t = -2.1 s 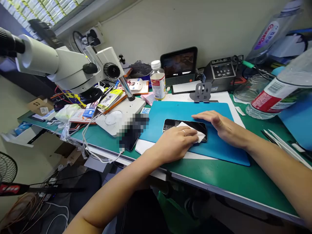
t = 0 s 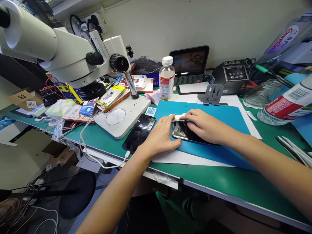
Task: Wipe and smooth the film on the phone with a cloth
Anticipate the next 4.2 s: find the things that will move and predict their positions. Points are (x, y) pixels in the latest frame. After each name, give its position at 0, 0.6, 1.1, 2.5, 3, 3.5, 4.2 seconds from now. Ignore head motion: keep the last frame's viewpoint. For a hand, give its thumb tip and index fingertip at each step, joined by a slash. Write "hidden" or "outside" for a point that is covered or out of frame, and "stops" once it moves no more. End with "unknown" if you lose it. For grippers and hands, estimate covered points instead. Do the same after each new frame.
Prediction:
white cleaning cloth: (178, 118) (174, 118) (171, 116) (174, 118) stops
right hand: (187, 123)/(178, 123) (178, 118)/(177, 123) (175, 117)/(176, 123) (172, 120)/(175, 121) (171, 121)/(175, 122) (175, 120)/(176, 123) (179, 120)/(178, 124)

